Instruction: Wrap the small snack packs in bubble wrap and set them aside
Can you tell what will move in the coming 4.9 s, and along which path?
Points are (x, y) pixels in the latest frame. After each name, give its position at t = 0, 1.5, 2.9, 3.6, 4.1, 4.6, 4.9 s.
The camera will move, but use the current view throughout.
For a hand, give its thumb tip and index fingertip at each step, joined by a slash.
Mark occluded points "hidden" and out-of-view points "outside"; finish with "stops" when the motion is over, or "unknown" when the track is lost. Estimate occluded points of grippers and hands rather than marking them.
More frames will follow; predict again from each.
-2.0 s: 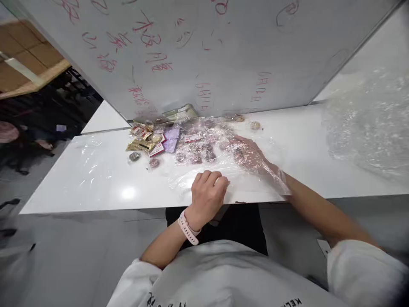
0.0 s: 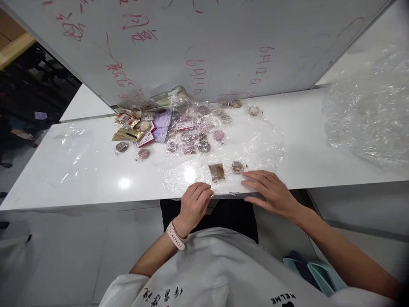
clear bubble wrap sheet: (220, 156) (227, 160) (227, 162) (227, 165) (233, 166) (251, 168) (231, 170)
left hand: (210, 193)/(213, 193) (208, 163)/(206, 166) (216, 173)/(223, 159) (211, 187)/(212, 181) (219, 174)/(218, 159) (240, 187)/(243, 168) (237, 185)/(238, 174)
right hand: (247, 197)/(241, 184) (242, 161)/(243, 165) (225, 169)/(218, 158) (227, 174)/(218, 168) (229, 179)/(218, 172) (271, 186)/(273, 177) (243, 174)/(234, 163)

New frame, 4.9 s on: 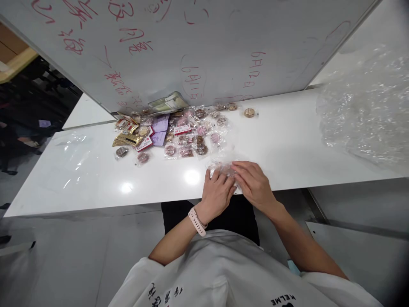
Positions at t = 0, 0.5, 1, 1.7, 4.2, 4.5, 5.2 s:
clear bubble wrap sheet: (227, 171) (226, 171) (222, 162) (222, 168) (316, 86) stops
clear bubble wrap sheet: hidden hidden hidden hidden hidden (341, 122) (201, 193)
left hand: (234, 186)/(235, 175) (220, 176)/(225, 167) (218, 157)/(212, 149) (221, 166)/(216, 169) (225, 179)/(235, 173) (226, 178)/(231, 169) (199, 183)/(210, 172)
right hand: (239, 176)/(230, 165) (234, 174)/(225, 168) (223, 169)/(222, 159) (227, 165)/(231, 164) unknown

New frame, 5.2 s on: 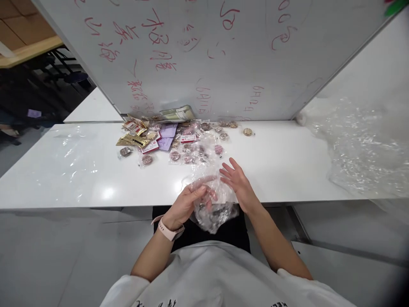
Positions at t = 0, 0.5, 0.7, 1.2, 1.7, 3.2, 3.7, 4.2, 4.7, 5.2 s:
clear bubble wrap sheet: (211, 194) (217, 191) (218, 186) (225, 182) (230, 176) (222, 174) stops
small round wrapped snack: hidden hidden hidden hidden hidden hidden hidden (230, 130) (227, 129) (236, 184)
left hand: (208, 185)/(216, 177) (186, 174)/(186, 179) (180, 175)/(175, 179) (181, 169)/(181, 164) unknown
right hand: (231, 171)/(228, 158) (242, 168)/(246, 175) (256, 166)/(255, 168) (289, 160)/(284, 163) (277, 144)/(282, 149) (246, 187)/(243, 191) (258, 156)/(254, 155) (222, 137)/(224, 126) (224, 130)/(223, 127) (228, 195)/(219, 178)

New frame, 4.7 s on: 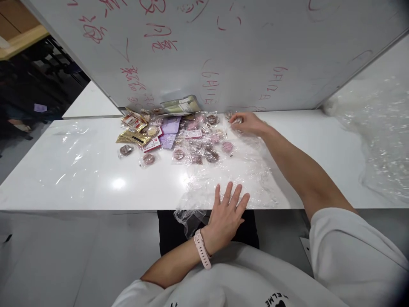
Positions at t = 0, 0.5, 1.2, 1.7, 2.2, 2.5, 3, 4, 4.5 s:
clear bubble wrap sheet: (230, 177) (230, 178) (241, 174) (240, 173) (242, 177) (239, 181) (239, 182) (237, 185) (222, 182)
small round wrapped snack: (238, 122) (249, 190) (250, 182) (250, 181) (253, 182) (250, 186) (250, 183) (249, 185) (234, 184)
left hand: (243, 219)/(249, 195) (235, 211)/(243, 209) (230, 171)/(230, 176) (231, 171)/(234, 176) (234, 179)/(227, 181) (231, 185)/(229, 177) (225, 174)/(220, 175) (251, 210)/(253, 187) (219, 211)/(217, 196)
right hand: (234, 124)/(233, 120) (240, 202)/(229, 181) (266, 181)/(267, 188) (269, 179)/(262, 175) (254, 178)/(249, 174) (250, 187)/(248, 180) (253, 180)/(251, 177) (285, 174)/(285, 180) (248, 194)/(240, 188)

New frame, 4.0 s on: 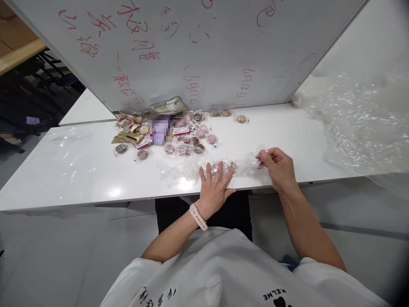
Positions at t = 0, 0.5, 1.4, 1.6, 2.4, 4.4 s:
clear bubble wrap sheet: (220, 170) (208, 168) (230, 165) (232, 164) (237, 151) hidden
small round wrapped snack: (230, 168) (217, 168) hidden hidden hidden hidden
left hand: (233, 189)/(233, 170) (203, 189)/(202, 178) (222, 173)/(226, 169) (226, 165)/(229, 157) (229, 151)/(229, 146) (234, 147)/(235, 144)
right hand: (255, 153)/(257, 160) (229, 174)/(222, 170) (234, 179)/(228, 173) (235, 170)/(232, 165) (236, 150)/(238, 149) (324, 128)/(334, 122)

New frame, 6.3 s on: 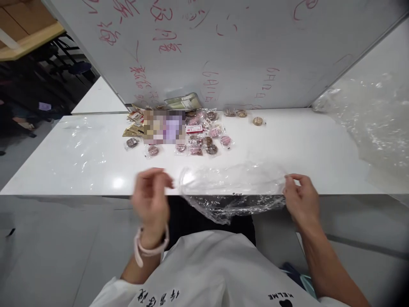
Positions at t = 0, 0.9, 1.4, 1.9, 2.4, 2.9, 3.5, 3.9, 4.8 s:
clear bubble wrap sheet: (231, 189) (228, 178) (227, 180) (228, 181) (232, 181) (231, 172) (237, 176) (229, 171) (226, 161)
round pink snack pack: (226, 141) (229, 137) (216, 141) (224, 131) (272, 98) (242, 168) (242, 175) (242, 175) (239, 177)
round dark brown snack pack: (212, 149) (212, 149) (208, 144) (215, 142) (248, 108) (226, 177) (225, 178) (225, 178) (221, 171)
left hand: (169, 174)/(170, 172) (225, 188)/(228, 175) (224, 184)/(227, 170) (224, 172)/(229, 162) (230, 145)/(234, 136) (225, 134)/(235, 128) (192, 209)/(212, 194) (211, 194)/(210, 194) (225, 200)/(229, 170)
right hand: (282, 177)/(282, 179) (231, 135)/(230, 132) (210, 154)/(204, 140) (216, 134)/(213, 131) (255, 99)/(257, 93) (230, 166)/(229, 163) (289, 185)/(273, 169) (271, 191)/(262, 187) (242, 184)/(233, 172)

